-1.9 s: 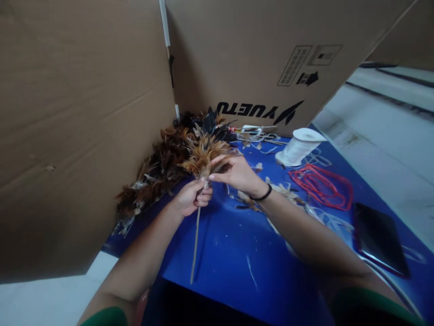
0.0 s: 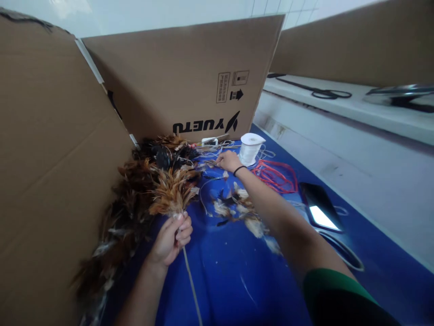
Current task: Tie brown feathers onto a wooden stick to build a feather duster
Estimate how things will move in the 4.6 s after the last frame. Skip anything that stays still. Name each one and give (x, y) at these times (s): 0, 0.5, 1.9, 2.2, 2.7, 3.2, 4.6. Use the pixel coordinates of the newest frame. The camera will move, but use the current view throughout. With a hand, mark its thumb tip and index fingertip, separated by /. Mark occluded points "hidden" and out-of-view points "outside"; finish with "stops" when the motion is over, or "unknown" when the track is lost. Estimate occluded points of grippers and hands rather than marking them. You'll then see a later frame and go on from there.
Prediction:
feather duster on wooden stick: (175, 199) (179, 208) (185, 210) (187, 208) (176, 204) (181, 204) (187, 202)
brown feather: (212, 164) (233, 168) (199, 206) (200, 205) hidden hidden hidden
left hand: (184, 215)/(186, 221) (192, 222)/(191, 227) (199, 229)/(198, 230) (198, 224)/(202, 229) (190, 220)/(184, 228) (195, 225)/(198, 230) (197, 226)/(195, 227)
right hand: (218, 165)/(217, 164) (220, 183)/(221, 178) (192, 217)/(200, 222) (192, 216)/(197, 219) (199, 213)/(206, 218) (186, 220)/(194, 223) (184, 216)/(188, 219)

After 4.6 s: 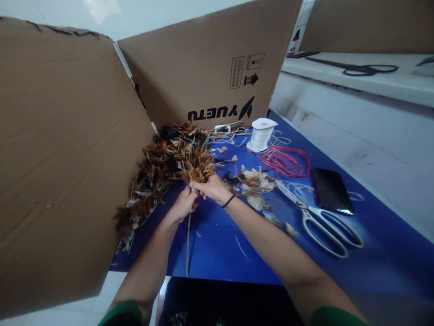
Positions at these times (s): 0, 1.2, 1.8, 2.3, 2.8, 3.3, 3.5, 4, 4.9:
feather duster on wooden stick: (195, 173) (196, 172) (188, 169) (178, 167) (179, 170) (186, 173) (186, 172) (187, 172) (191, 173)
brown feather: hidden hidden hidden (209, 154) (221, 144) (202, 168) (202, 168) (203, 168) hidden
left hand: (201, 191)/(200, 193) (199, 188)/(197, 194) (192, 183)/(187, 190) (184, 178)/(180, 187) (186, 179)/(183, 186) (190, 180)/(192, 188) (191, 180)/(193, 188) (194, 181)/(195, 187) (197, 184)/(199, 185)
right hand: (191, 183)/(195, 188) (192, 185)/(193, 185) (207, 171)/(203, 167) (215, 155)/(210, 156) (228, 154)/(226, 151) (194, 187)/(197, 185) stops

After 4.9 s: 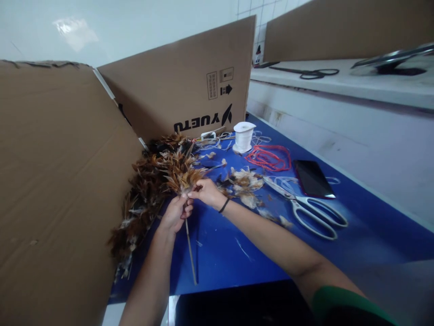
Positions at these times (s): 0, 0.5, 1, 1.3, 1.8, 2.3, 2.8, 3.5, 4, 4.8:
feather duster on wooden stick: (184, 183) (185, 186) (172, 179) (166, 180) (168, 181) (171, 183) (171, 186) (172, 185) (172, 183) (176, 182)
brown feather: hidden hidden hidden hidden (189, 162) (206, 155) (181, 178) (181, 178) (183, 176) hidden
left hand: (191, 193)/(193, 193) (193, 197)/(192, 198) (180, 190)/(177, 195) (177, 193)/(175, 191) (178, 194)/(176, 192) (182, 193)/(178, 196) (179, 188)/(177, 203) (179, 187)/(182, 197) unknown
right hand: (188, 194)/(191, 193) (189, 197)/(192, 195) (194, 184)/(195, 182) (200, 173)/(199, 174) (194, 165)/(192, 165) (212, 170)/(215, 166) (183, 198)/(187, 196) (178, 194)/(180, 196) stops

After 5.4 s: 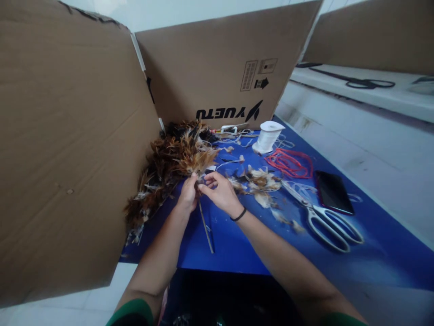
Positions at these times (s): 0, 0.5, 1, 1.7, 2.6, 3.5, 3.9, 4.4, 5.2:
feather duster on wooden stick: (195, 167) (196, 168) (200, 167) (209, 171) (211, 171) (201, 166) (198, 165) (206, 170) (217, 165)
short white string: (224, 164) (224, 164) (224, 164) (224, 164) (224, 164) (224, 164) (224, 164) (236, 177) (236, 183)
left hand: (198, 171)/(201, 180) (198, 172)/(199, 183) (203, 172)/(201, 182) (214, 180)/(216, 186) (217, 182)/(213, 186) (207, 175)/(206, 181) (204, 173)/(203, 181) (213, 176)/(208, 185) (224, 171)/(219, 182)
right hand: (202, 186)/(202, 181) (206, 189)/(205, 187) (220, 179)/(220, 177) (215, 180)/(216, 183) (213, 180)/(216, 183) (242, 166)/(237, 164) (226, 160)/(224, 162) (245, 172)/(244, 173) (250, 177)/(246, 177)

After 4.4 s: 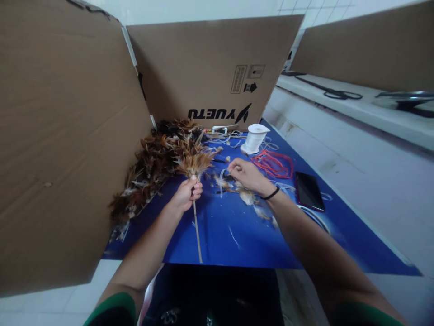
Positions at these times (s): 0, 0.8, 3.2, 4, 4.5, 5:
feather duster on wooden stick: (193, 168) (204, 163) (232, 172) (231, 176) (233, 173) (238, 176)
short white string: (222, 175) (221, 180) (214, 196) (222, 195) (223, 192) hidden
left hand: (200, 174)/(195, 183) (211, 169)/(206, 180) (227, 193)/(215, 200) (228, 190)/(219, 198) (223, 191)/(220, 195) (218, 192)/(217, 193)
right hand: (231, 171)/(230, 171) (234, 175)/(230, 175) (229, 187)/(232, 192) (230, 196)/(230, 204) (231, 190)/(241, 201) (230, 189)/(236, 200)

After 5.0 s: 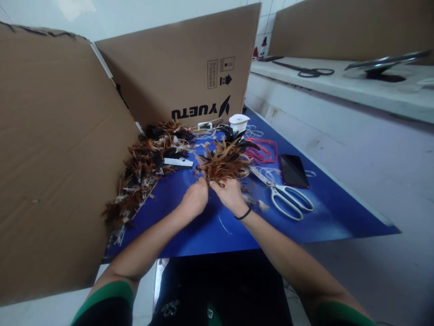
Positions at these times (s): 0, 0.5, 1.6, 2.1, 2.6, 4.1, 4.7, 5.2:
feather duster on wooden stick: (219, 168) (221, 168) (220, 173) (215, 174) (216, 173) (208, 173) (207, 171) (212, 169)
short white string: hidden hidden (211, 197) (208, 190) (209, 192) (206, 189) (206, 186) (208, 186)
left hand: (203, 186)/(204, 187) (203, 185)/(203, 186) (212, 187)/(206, 191) (211, 187)/(206, 189) (212, 186)/(211, 189) (206, 185)/(199, 184) (207, 186)/(208, 189) (212, 180)/(209, 188)
right hand: (212, 181)/(219, 191) (211, 179)/(214, 189) (210, 182)/(222, 193) (207, 185)/(222, 193) (214, 190)/(222, 190) (209, 187)/(210, 192) stops

